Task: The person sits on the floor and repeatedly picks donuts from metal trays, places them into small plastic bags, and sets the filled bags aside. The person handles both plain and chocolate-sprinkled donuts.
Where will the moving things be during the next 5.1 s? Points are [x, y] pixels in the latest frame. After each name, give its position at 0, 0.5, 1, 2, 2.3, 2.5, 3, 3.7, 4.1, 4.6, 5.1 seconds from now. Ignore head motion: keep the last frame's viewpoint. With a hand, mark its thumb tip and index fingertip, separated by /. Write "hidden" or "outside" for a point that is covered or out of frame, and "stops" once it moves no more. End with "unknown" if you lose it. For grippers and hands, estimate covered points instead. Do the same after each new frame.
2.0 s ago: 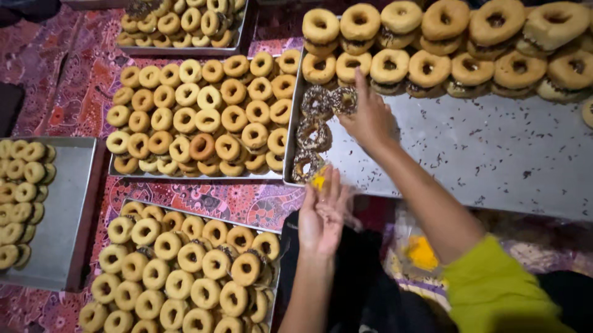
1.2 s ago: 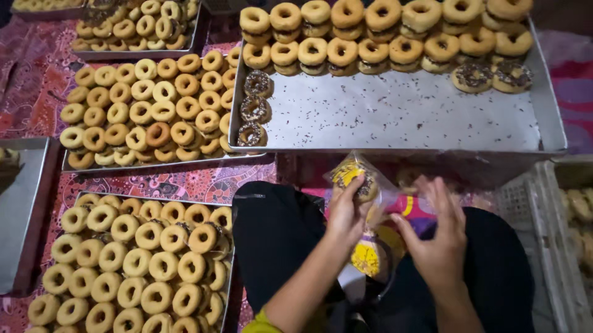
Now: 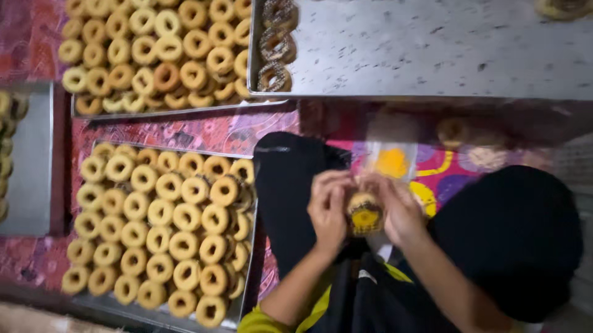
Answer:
chocolate-sprinkled donut: [364, 213] [340, 180] hidden hidden hidden hidden hidden hidden hidden hidden hidden
clear plastic bag with yellow label: [365, 216] [337, 179] hidden hidden hidden hidden hidden hidden hidden hidden hidden
chocolate-sprinkled donut: [277, 46] [277, 46] [277, 46] [282, 47] [337, 120] [361, 134] [422, 183] [373, 183] [348, 184] [356, 169] [449, 150]
clear plastic bag with yellow label: [391, 163] [391, 163] [390, 170] [257, 121] [282, 118] [341, 127] [422, 182] [373, 182] [348, 182] [356, 169] [452, 150]
left hand: [340, 187]/[345, 188] [327, 197]/[325, 183] [385, 174]/[383, 141] [244, 122]/[258, 105] [270, 118]/[284, 101] [330, 124]/[342, 110] [421, 182]/[410, 150] [429, 255]/[438, 251] [329, 189]/[328, 186] [342, 178]/[340, 173] [430, 151]/[429, 142]
right hand: [379, 184]/[370, 179] [357, 183]/[356, 168] [403, 150]/[408, 143] [291, 66]/[291, 16] [350, 130]/[389, 55] [374, 158]/[427, 98] [445, 166]/[441, 155] [429, 244]/[427, 202] [372, 175]/[365, 175] [371, 170]/[373, 164] [458, 158]/[457, 145]

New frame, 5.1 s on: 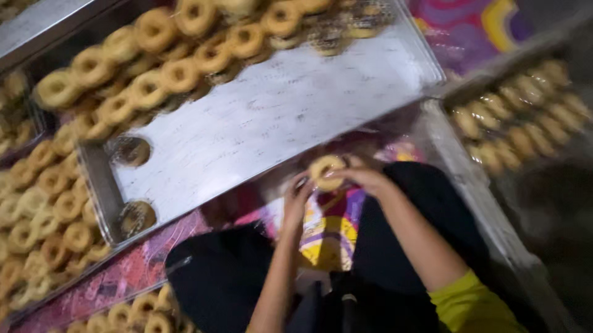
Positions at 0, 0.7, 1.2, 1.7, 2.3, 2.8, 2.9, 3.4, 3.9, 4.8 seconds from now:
chocolate-sprinkled donut: [327, 172] [506, 177] hidden hidden hidden hidden hidden hidden hidden hidden
clear plastic bag with yellow label: [327, 172] [506, 177] hidden hidden hidden hidden hidden hidden hidden hidden
clear plastic bag with yellow label: [290, 207] [290, 207] [290, 207] [290, 207] [284, 215] [288, 218] [289, 219] [296, 205] stops
right hand: [334, 177]/[331, 164] [518, 200]/[557, 164] [308, 202]/[308, 186] [298, 189]/[303, 179] [279, 200]/[277, 189] [275, 209]/[288, 198] [277, 205]/[287, 195] [297, 183]/[301, 183] [302, 182]/[312, 176] [286, 201]/[291, 193]

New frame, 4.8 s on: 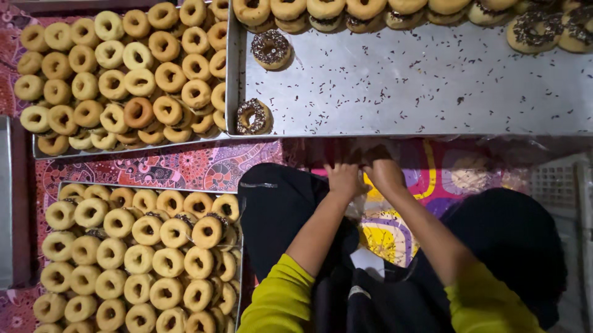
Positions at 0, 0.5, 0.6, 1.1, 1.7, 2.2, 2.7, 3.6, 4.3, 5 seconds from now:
chocolate-sprinkled donut: [253, 117] [253, 117] [253, 117] [253, 117] [253, 117] [303, 136] [391, 188] [422, 229] [391, 281] [294, 232]
clear plastic bag with yellow label: [366, 181] [364, 173] [373, 190] [352, 207] [257, 188] [253, 153] [351, 178] [418, 225] [390, 275] [293, 231]
left hand: [369, 189]/[357, 155] [337, 155]/[343, 150] [333, 159]/[359, 156] [350, 170]/[364, 175] [233, 182]/[251, 168] [234, 160]/[247, 137] [328, 178]/[337, 149] [415, 209]/[411, 193] [398, 292]/[420, 278] [288, 249]/[285, 240]
right hand: [363, 170]/[371, 165] [394, 172]/[392, 168] [403, 180]/[401, 175] [364, 210]/[363, 191] [292, 199]/[282, 179] [315, 159]/[331, 74] [396, 213]/[468, 163] [453, 221]/[450, 212] [391, 300]/[383, 277] [316, 232]/[317, 222]

